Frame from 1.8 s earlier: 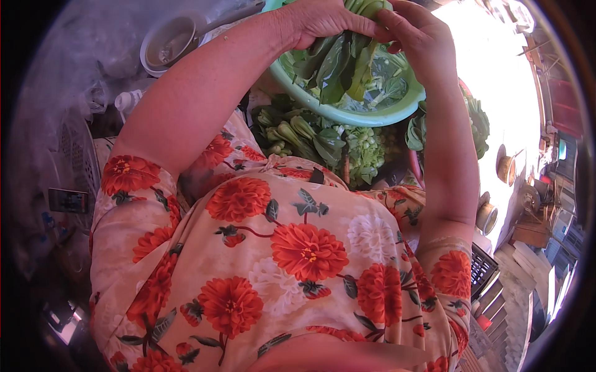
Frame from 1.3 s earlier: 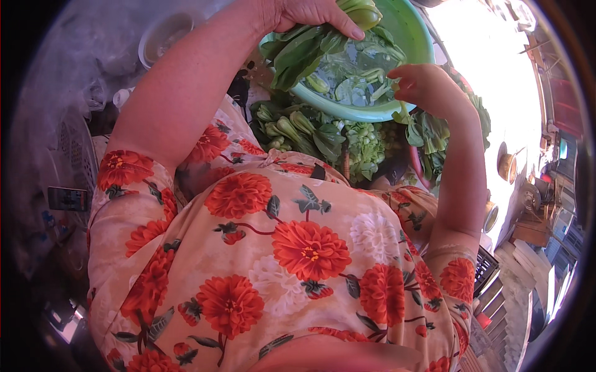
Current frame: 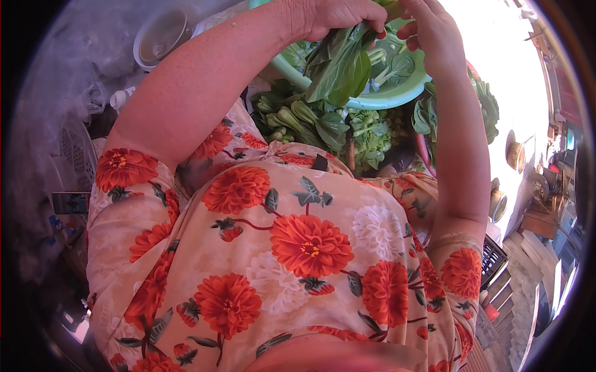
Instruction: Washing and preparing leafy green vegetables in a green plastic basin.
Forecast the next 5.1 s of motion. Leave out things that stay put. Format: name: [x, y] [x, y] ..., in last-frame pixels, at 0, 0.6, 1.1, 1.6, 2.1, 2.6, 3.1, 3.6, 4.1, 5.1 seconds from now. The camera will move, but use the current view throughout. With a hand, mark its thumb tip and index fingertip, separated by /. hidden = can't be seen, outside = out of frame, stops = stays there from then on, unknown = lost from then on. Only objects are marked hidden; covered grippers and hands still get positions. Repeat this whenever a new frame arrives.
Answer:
bunch of bok choy: [346, 54] [343, 66] [348, 59] [358, 73] [380, 22] [377, 1] [395, 54] [390, 76] [378, 98] [420, 121]
left hand: [383, 28]/[392, 24] [397, 61]/[400, 51] [392, 56]/[400, 34] [413, 65]/[405, 69] [426, 9]/[417, 9] [408, 11]/[397, 4] [419, 73]/[418, 55] [415, 110]/[414, 93] [412, 109]/[402, 96] [434, 117]/[428, 111]
right hand: outside/[398, 4] [384, 0]/[385, 13] [389, 0]/[390, 14] outside [392, 73]/[390, 72] [407, 23]/[409, 22] [443, 39]/[429, 32] [437, 62]/[441, 30] [426, 42]/[411, 40] [423, 217]/[421, 218]

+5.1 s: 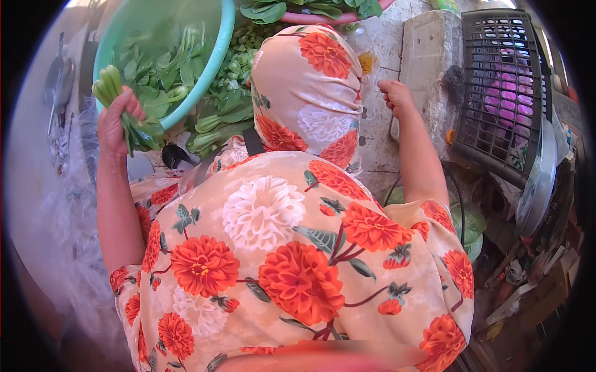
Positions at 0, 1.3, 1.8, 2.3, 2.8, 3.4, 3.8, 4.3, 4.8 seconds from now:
bunch of bok choy: [128, 110] [84, 99] hidden [69, 285] [66, 257] [83, 287] [80, 271] [106, 261] [69, 243]
yellow rubber band: [367, 63] outside hidden hidden hidden hidden hidden hidden [71, 287]
left hand: [125, 92]/[128, 91] [94, 73]/[97, 67] unknown
right hand: [376, 80]/[377, 82] outside unknown

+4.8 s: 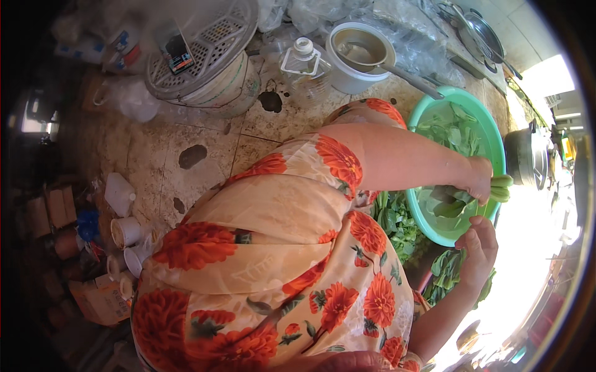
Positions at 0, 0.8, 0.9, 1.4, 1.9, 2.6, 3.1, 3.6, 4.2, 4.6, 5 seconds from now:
bunch of bok choy: [473, 193] [504, 211] [497, 211] [472, 205] [450, 217] hidden hidden hidden hidden hidden hidden
bunch of bok choy: hidden hidden hidden hidden hidden [494, 171] [488, 163] [525, 184] [510, 133] [486, 120] [470, 124]
yellow rubber band: [481, 210] [513, 226] [510, 227] hidden hidden hidden hidden hidden hidden hidden hidden
left hand: [480, 202]/[481, 189] [503, 223]/[508, 206] [492, 219]/[499, 203] [466, 213]/[472, 197] [449, 218]/[455, 210] [481, 162]/[486, 157] [482, 150]/[484, 145] [487, 175]/[491, 158] [501, 127]/[500, 120] [516, 130]/[520, 120] [515, 137]/[518, 129]
right hand: [475, 224]/[471, 219] [531, 238]/[520, 212] [523, 233]/[514, 213] [482, 213]/[484, 209] [488, 223]/[487, 220] [472, 179]/[475, 179] [465, 180]/[469, 181] [489, 185]/[493, 180] [497, 147]/[495, 144] [489, 152]/[494, 156] [486, 162]/[485, 163]

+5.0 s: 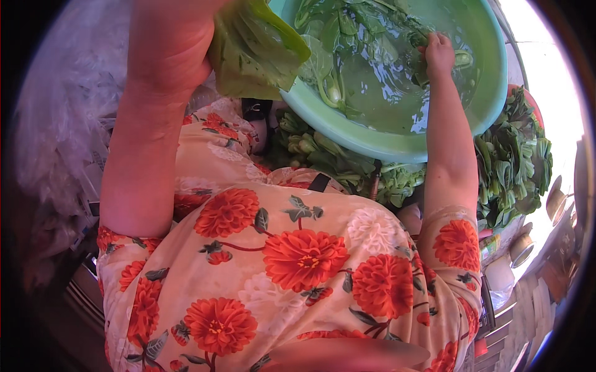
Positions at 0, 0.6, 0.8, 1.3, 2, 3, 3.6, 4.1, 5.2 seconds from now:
bunch of bok choy: [253, 45] [224, 312] [200, 364] [215, 363] [223, 347] [210, 353] [226, 355] [232, 358] [236, 341]
left hand: outside [331, 166]/[351, 106] [295, 255]/[334, 221] [309, 300]/[322, 288] [335, 268]/[345, 249] [302, 257]/[334, 241] [312, 284]/[348, 260] [301, 245]/[313, 204] [302, 299]/[333, 273]
right hand: [418, 32]/[421, 31] [400, 153]/[415, 129] [324, 281]/[352, 246] [312, 309]/[329, 274] [320, 272]/[333, 248] [340, 334]/[345, 310] [338, 305]/[364, 277] [345, 283]/[362, 250] [327, 289]/[341, 272]

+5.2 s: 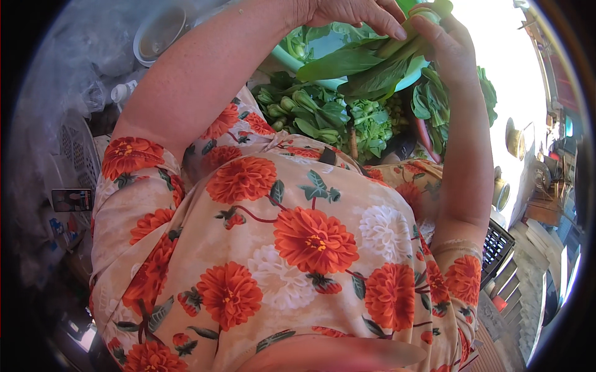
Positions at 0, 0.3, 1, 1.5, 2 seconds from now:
bunch of bok choy: [384, 58] [382, 57] [360, 41] [351, 46] [354, 41]
left hand: [404, 42]/[408, 36] [409, 37]/[404, 31] [411, 41]/[399, 30] [401, 43]/[391, 32] [381, 37]/[375, 28]
right hand: [416, 18]/[414, 14] [422, 16]/[413, 10] [401, 0]/outside [396, 19]/[393, 6] [401, 29]/[400, 6]

